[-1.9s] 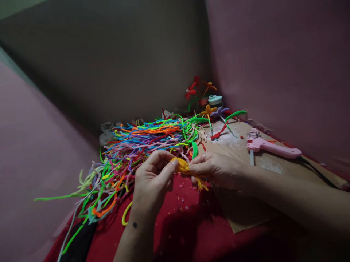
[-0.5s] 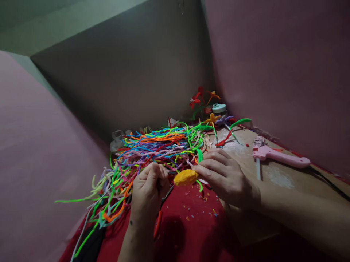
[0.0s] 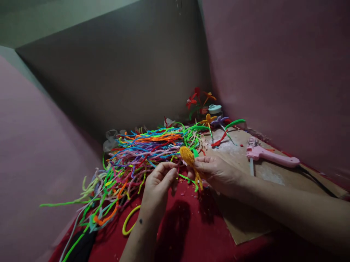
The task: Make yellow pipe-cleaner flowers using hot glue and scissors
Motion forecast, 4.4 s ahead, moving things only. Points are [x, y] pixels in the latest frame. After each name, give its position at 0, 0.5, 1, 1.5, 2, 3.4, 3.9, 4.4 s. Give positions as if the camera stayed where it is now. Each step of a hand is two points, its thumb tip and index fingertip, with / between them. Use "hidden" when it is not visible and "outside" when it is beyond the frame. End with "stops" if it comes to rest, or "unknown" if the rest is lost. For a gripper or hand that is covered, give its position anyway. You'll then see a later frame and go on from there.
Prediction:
yellow pipe-cleaner flower bud: [188, 156] [190, 148] [185, 141] [173, 157] [171, 163] [175, 155] [177, 147] [179, 145]
thin green stem wire: hidden hidden hidden hidden hidden [148, 206] [158, 172] [175, 172]
left hand: [176, 169]/[176, 168] [171, 164]/[171, 180] [128, 163]/[126, 169] [145, 192]/[148, 194] [140, 194]/[143, 193] [153, 195]/[156, 191] [158, 174]/[160, 176] [178, 172]/[175, 175]
right hand: [191, 162]/[193, 174] [194, 156]/[195, 163] [189, 149]/[189, 151] [176, 164]/[178, 168] [176, 169]/[180, 176] [179, 163]/[177, 163] [182, 154]/[179, 152] [182, 153]/[179, 154]

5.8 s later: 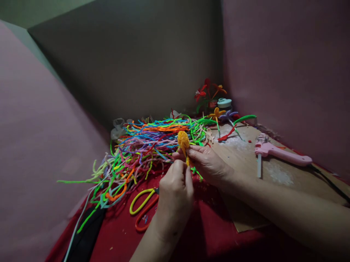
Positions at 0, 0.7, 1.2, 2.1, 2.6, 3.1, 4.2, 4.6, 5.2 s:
yellow pipe-cleaner flower bud: [184, 142] [184, 145] [185, 145] [183, 148] [185, 148] [184, 151] [182, 153] [181, 153] [184, 151]
thin green stem wire: hidden hidden [196, 203] [200, 207] [198, 208] [198, 213] hidden hidden hidden
left hand: [188, 169]/[190, 173] [190, 172]/[193, 175] [188, 173]/[187, 170] [181, 175]/[186, 165] [184, 175]/[188, 168] [184, 173]/[185, 168] [184, 175]/[183, 166] [183, 177]/[187, 168] [182, 177]/[176, 176]
right hand: [185, 150]/[179, 150] [183, 155]/[180, 154] [184, 156]/[181, 155] [183, 161]/[180, 159] [183, 159]/[180, 159] [182, 162]/[182, 163] [180, 167]/[178, 166] stops

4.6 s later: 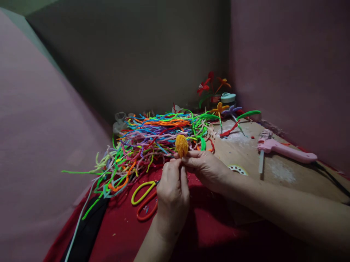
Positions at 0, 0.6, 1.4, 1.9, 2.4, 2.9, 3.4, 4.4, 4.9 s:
yellow pipe-cleaner flower bud: [182, 146] [185, 145] [188, 140] [188, 140] [188, 140] [187, 141] [189, 139] [187, 142] [186, 141]
left hand: [183, 170]/[187, 162] [182, 171]/[177, 169] [184, 180]/[184, 184] [181, 179]/[181, 181] [183, 182]/[184, 183] [182, 179]/[181, 177] [179, 185]/[176, 183] [185, 184]/[185, 185] [183, 184]/[187, 186]
right hand: [181, 159]/[177, 158] [181, 158]/[178, 158] [184, 152]/[182, 152] [185, 153]/[177, 150] [185, 151]/[177, 149] [184, 154]/[178, 153] [185, 151]/[180, 148] [184, 153]/[178, 149] [184, 154]/[178, 150]

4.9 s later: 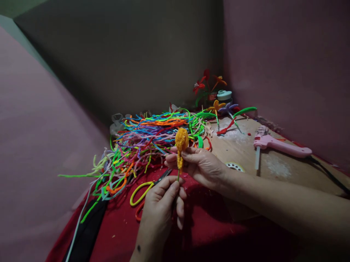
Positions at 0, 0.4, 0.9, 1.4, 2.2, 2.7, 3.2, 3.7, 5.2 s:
yellow pipe-cleaner flower bud: [182, 140] [182, 140] [183, 140] [182, 141] [178, 144] [181, 143] [177, 145] [171, 150] [164, 134]
thin green stem wire: [178, 179] [178, 177] [179, 179] [179, 181] [181, 186] [178, 189] [185, 189] [190, 188] hidden
left hand: [180, 184]/[185, 186] [181, 182]/[184, 182] [181, 183]/[184, 185] [181, 181]/[183, 180] [181, 180]/[185, 186] [172, 176]/[171, 172] [174, 163]/[176, 159] [176, 164]/[177, 161] [167, 146]/[172, 148]
right hand: [180, 153]/[174, 150] [181, 152]/[175, 150] [181, 152]/[174, 148] [181, 153]/[174, 150] [178, 157]/[173, 157] [178, 155]/[177, 158] [180, 161]/[181, 158] [177, 168]/[185, 161] [181, 152]/[177, 149]

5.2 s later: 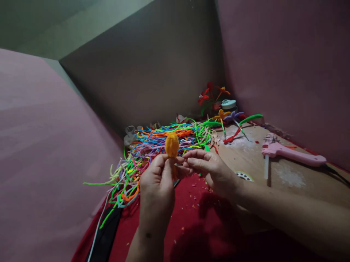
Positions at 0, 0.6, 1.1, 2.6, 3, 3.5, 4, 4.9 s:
yellow pipe-cleaner flower bud: [172, 146] [191, 152] [187, 156] [191, 159] [190, 159] [190, 161] [158, 151] [149, 150]
left hand: [175, 157]/[180, 158] [181, 169]/[188, 166] [177, 170]/[183, 166] [182, 172]/[186, 166] [183, 170]/[185, 169] [185, 170]/[185, 172] [165, 161]/[164, 167] [156, 159]/[157, 162]
right hand: [187, 162]/[184, 159] [189, 158]/[189, 142] [189, 157]/[190, 149] [186, 167]/[188, 156] [184, 165]/[186, 160] [184, 168]/[185, 161] [204, 132]/[204, 131] [192, 215]/[199, 221]

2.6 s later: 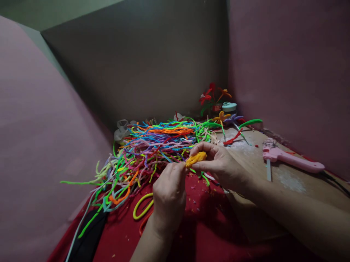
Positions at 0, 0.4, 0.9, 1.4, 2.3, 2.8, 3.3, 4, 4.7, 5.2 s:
yellow pipe-cleaner flower bud: [196, 159] [195, 159] [196, 161] [160, 148] [148, 146] [151, 147] [153, 146] [163, 149] [168, 150] [173, 151]
thin green stem wire: hidden hidden hidden [170, 203] [166, 203] [167, 202] [168, 197] [173, 202] [172, 196] [178, 199]
left hand: [185, 172]/[190, 167] [186, 170]/[188, 170] [188, 171]/[188, 173] [168, 160]/[166, 166] [157, 157]/[156, 160] [158, 157]/[157, 161] [159, 156]/[159, 160] [170, 159]/[173, 161] [174, 160]/[178, 162] [179, 161]/[181, 162]
right hand: [193, 167]/[195, 156] [191, 165]/[193, 159] [191, 168]/[191, 160] [214, 130]/[215, 129] [197, 223]/[205, 230] [209, 158]/[205, 156] [243, 204]/[229, 184] [207, 166]/[202, 157] [191, 173]/[183, 167] [192, 164]/[195, 169]

